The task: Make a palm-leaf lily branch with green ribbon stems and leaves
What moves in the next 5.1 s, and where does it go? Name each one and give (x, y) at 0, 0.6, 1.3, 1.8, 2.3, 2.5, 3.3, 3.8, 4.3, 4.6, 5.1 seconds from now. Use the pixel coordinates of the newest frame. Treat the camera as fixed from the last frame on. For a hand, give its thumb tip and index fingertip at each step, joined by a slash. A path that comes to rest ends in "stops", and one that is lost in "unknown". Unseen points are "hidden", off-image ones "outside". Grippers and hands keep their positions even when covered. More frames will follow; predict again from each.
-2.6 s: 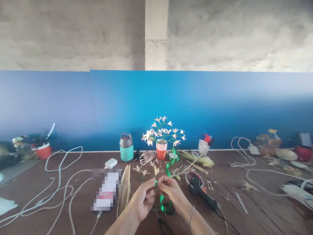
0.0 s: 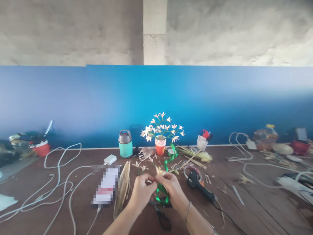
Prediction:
palm-leaf lily on a long stem: (159, 172) (160, 174) (160, 172) (161, 173) (160, 172) (160, 172) (158, 169) (156, 166) (160, 171) stops
left hand: (159, 181)/(156, 185) (162, 186)/(159, 189) (160, 183)/(156, 187) (161, 186)/(157, 189) (160, 184)/(157, 188) (160, 185)/(159, 184) (158, 181)/(155, 184) (155, 176)/(153, 181) (160, 187)/(157, 184) (162, 190)/(157, 189) (158, 183)/(156, 187)

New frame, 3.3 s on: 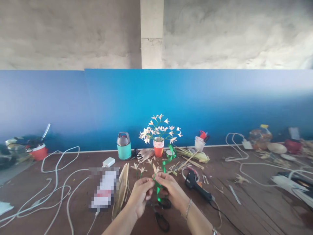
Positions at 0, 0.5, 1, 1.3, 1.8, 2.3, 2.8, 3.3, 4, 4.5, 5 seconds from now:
green ribbon: (158, 192) (158, 196) (160, 195) (160, 198) (160, 193) (162, 193) (159, 193) (161, 185) (157, 184) (158, 191) (159, 196)
palm-leaf lily on a long stem: (156, 170) (154, 167) (158, 172) (158, 174) (158, 172) (159, 172) (158, 171) (160, 167) (156, 162) (162, 171) (160, 170)
left hand: (156, 183)/(153, 186) (153, 178)/(151, 183) (158, 188)/(155, 185) (160, 191)/(155, 191) (157, 184)/(154, 188) (159, 185)/(152, 187) (158, 183)/(154, 186) (159, 178)/(156, 181) (155, 173)/(152, 177) (158, 185)/(157, 182) (159, 186)/(156, 184)
right hand: (155, 179)/(157, 182) (154, 182)/(157, 184) (157, 180)/(158, 182) (156, 181)/(157, 184) (156, 178)/(161, 182) (157, 181)/(158, 184) (156, 178)/(159, 184) (160, 173)/(159, 177) (158, 178)/(159, 183) stops

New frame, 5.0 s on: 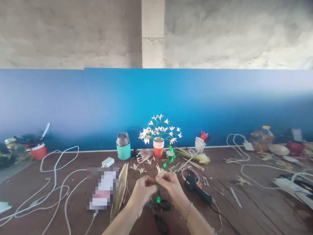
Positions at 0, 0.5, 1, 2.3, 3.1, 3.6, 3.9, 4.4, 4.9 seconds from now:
green ribbon: (158, 197) (161, 192) (162, 191) (165, 189) (159, 194) (152, 184) (154, 185) (153, 183) (153, 189)
palm-leaf lily on a long stem: (160, 171) (162, 170) (162, 170) (163, 169) (147, 165) (145, 164) (146, 164) (143, 163) (146, 164)
small palm-leaf lily: (149, 161) (149, 161) (149, 161) (149, 161) (149, 161) (149, 161) (150, 161) (152, 160) (154, 166)
left hand: (159, 187)/(155, 185) (158, 183)/(156, 187) (161, 184)/(156, 185) (160, 184)/(158, 189) (152, 177)/(150, 183) (147, 176)/(144, 180) (147, 175)/(145, 180) (146, 173)/(145, 178) (148, 175)/(148, 178)
right hand: (156, 179)/(160, 183) (158, 176)/(163, 181) (160, 177)/(161, 181) (160, 175)/(165, 182) (153, 182)/(160, 188) (160, 173)/(159, 177) (150, 164)/(151, 165) (151, 168)/(152, 171) (150, 175)/(152, 178)

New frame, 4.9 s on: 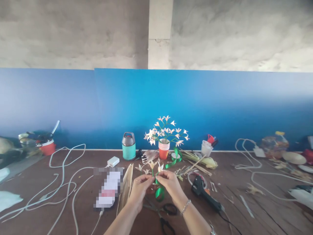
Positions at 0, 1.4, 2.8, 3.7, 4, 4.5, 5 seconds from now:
green ribbon: (159, 191) (159, 191) (161, 191) (165, 193) stops
palm-leaf lily on a long stem: (152, 165) (153, 165) (153, 165) (159, 165) (161, 165) stops

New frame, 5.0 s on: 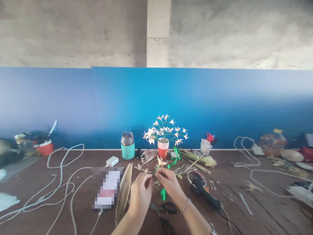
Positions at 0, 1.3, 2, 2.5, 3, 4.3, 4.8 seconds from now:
green ribbon: (163, 193) (167, 196) (161, 188) (159, 186) (160, 187) (161, 192) (161, 191)
palm-leaf lily on a long stem: (160, 162) (151, 166) (153, 170) (150, 167) (151, 166) (155, 164) (152, 163)
small palm-leaf lily: (163, 164) (159, 168) (159, 169) (157, 168) (156, 167) (159, 166) (157, 163)
small palm-leaf lily: (157, 184) hidden hidden (160, 170) (159, 169) (160, 168) (159, 166)
right hand: (154, 173)/(157, 178) (155, 182)/(157, 187) (159, 174)/(161, 177) (154, 175)/(158, 180) (153, 173)/(154, 180) (154, 176)/(157, 183) (153, 176)/(154, 179)

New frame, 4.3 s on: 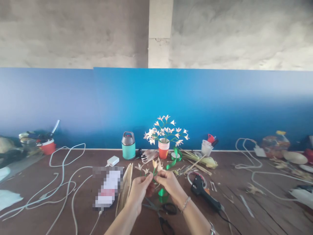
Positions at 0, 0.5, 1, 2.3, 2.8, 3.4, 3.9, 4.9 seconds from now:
green ribbon: (161, 192) (161, 191) (166, 194) (162, 191) (165, 190) (167, 189) (172, 195) (167, 190)
palm-leaf lily on a long stem: (155, 164) (153, 163) (153, 161) (161, 159) (163, 156) (163, 154) (163, 156) (168, 157)
small palm-leaf lily: (159, 166) (157, 164) (158, 163) (163, 161) (165, 158) (166, 155) (166, 158) (170, 160)
small palm-leaf lily: (160, 168) (159, 166) (160, 165) (162, 162) (164, 160) (164, 158) (164, 160) (168, 162)
left hand: (154, 174)/(155, 183) (157, 178)/(155, 184) (157, 180)/(155, 183) (152, 176)/(154, 181) (154, 174)/(158, 170) (157, 170)/(160, 175) (166, 177)/(163, 183) (154, 173)/(158, 172)
right hand: (154, 177)/(157, 183) (153, 176)/(154, 179) (156, 177)/(156, 179) (157, 172)/(159, 176) (159, 169)/(160, 173) (161, 168)/(162, 171) (166, 174)/(165, 177) (161, 168)/(165, 175)

